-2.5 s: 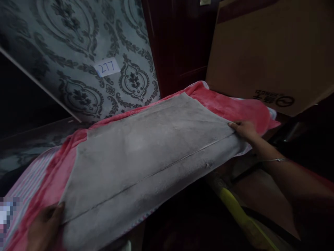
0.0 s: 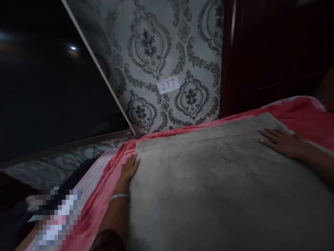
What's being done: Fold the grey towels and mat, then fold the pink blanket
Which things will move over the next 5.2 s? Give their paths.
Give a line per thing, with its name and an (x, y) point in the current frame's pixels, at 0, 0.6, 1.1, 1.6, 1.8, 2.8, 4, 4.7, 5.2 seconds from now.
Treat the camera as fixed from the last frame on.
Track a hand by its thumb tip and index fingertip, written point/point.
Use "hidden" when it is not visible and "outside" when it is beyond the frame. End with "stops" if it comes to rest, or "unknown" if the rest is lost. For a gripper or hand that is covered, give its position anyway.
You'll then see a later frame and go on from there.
grey towel with woven band: (214, 178) (208, 182) (208, 182) (219, 188) (215, 191) (211, 204) (198, 185) (208, 187) (209, 184)
left hand: (138, 160)/(136, 155) (179, 152)/(176, 142) (163, 156)/(162, 148) (129, 172)/(129, 169) (125, 183)/(125, 179) (119, 186)/(123, 184) unknown
right hand: (259, 140)/(258, 130) (208, 147)/(202, 139) (231, 145)/(228, 136) unknown

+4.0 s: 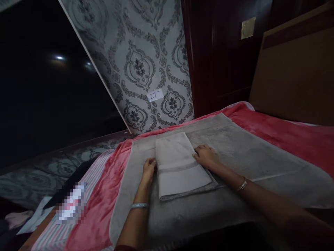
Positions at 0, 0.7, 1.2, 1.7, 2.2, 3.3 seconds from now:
grey towel with woven band: (179, 165) (185, 164) stops
right hand: (194, 154)/(194, 153) (200, 151)/(201, 151) (201, 149)/(202, 151) (200, 148)/(203, 149) (189, 146)/(187, 139) (175, 142)/(174, 137)

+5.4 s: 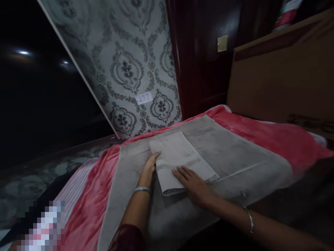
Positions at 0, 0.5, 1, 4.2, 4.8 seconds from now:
grey towel with woven band: (177, 160) (155, 157) (142, 186) (151, 184) (150, 183)
right hand: (190, 187)/(173, 172) (166, 176)/(155, 163) (145, 212)/(142, 192) (158, 156)/(156, 152) (162, 152)/(158, 146)

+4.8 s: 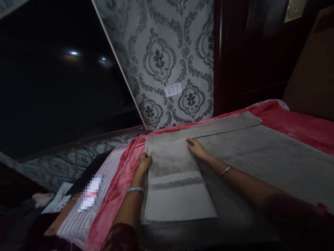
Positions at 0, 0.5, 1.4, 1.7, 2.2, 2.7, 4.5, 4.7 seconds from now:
grey towel with woven band: (174, 176) (176, 179) (175, 177) (173, 176) (175, 175) (173, 175) (211, 182) (211, 182)
left hand: (150, 157)/(150, 159) (151, 153)/(152, 156) (154, 171)/(150, 176) (151, 171)/(150, 177) (167, 171)/(164, 160) (160, 175)/(157, 164) (158, 166)/(159, 166) (165, 159)/(164, 161)
right hand: (188, 147)/(184, 141) (182, 142)/(181, 141) (175, 164)/(175, 153) (176, 163)/(175, 152) (170, 192)/(168, 172) (189, 195)/(184, 176) (260, 176)/(250, 174) (256, 180)/(247, 175)

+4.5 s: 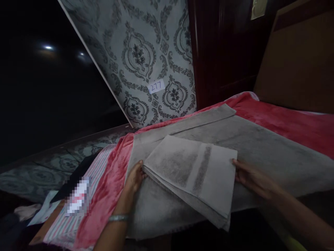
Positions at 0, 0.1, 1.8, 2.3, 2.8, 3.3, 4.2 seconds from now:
grey towel with woven band: (190, 171) (191, 170) (188, 162) (185, 160) (185, 161) (185, 158) (189, 159)
left hand: (144, 162)/(145, 162) (149, 155)/(150, 157) (158, 152)/(155, 159) (153, 144)/(152, 147) (155, 152)/(152, 155) (162, 183)/(165, 177) (158, 189)/(164, 181)
right hand: (229, 160)/(223, 160) (226, 164)/(220, 161) (219, 155)/(215, 147) (198, 148)/(197, 139) (199, 148)/(198, 139) (220, 164)/(212, 154) (237, 170)/(223, 159)

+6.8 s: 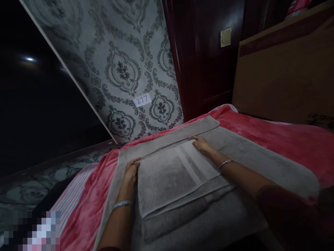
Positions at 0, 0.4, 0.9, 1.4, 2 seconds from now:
left hand: (143, 162)/(142, 160) (142, 163)/(141, 162) (146, 167)/(144, 160) (145, 165)/(141, 159) (162, 201)/(161, 186)
right hand: (194, 145)/(188, 140) (192, 144)/(188, 140) (195, 147)/(190, 141) (195, 145)/(190, 140) (208, 175)/(201, 165)

